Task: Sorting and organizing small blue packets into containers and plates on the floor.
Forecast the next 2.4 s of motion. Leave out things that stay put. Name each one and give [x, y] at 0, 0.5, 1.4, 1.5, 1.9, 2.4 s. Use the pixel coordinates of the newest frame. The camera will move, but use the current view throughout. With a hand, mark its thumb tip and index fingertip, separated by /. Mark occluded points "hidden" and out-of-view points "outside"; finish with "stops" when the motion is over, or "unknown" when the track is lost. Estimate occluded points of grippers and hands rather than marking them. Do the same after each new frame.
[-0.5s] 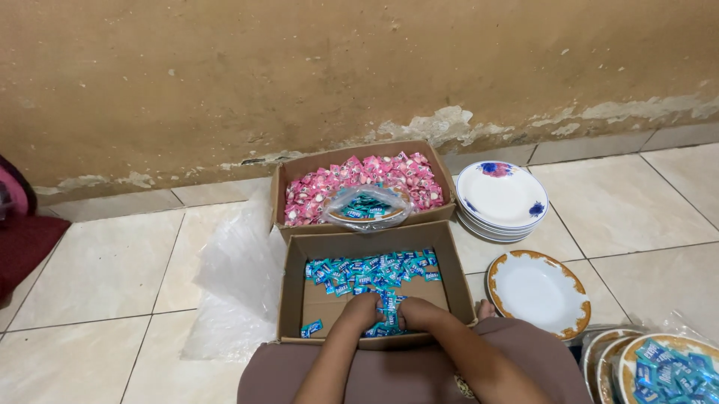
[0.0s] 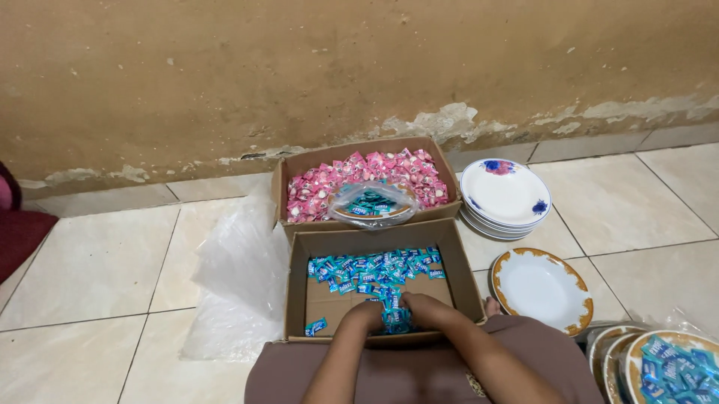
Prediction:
left hand: [379, 322]/[381, 317] [376, 321]/[379, 319] [370, 330]/[375, 325] [371, 329]/[375, 326] [380, 327]/[380, 315] [380, 312]/[377, 303]
right hand: [418, 317]/[402, 308] [389, 220]/[392, 213] [407, 329]/[399, 327] [408, 323]/[401, 324] [421, 307]/[398, 292] [413, 301]/[402, 291]

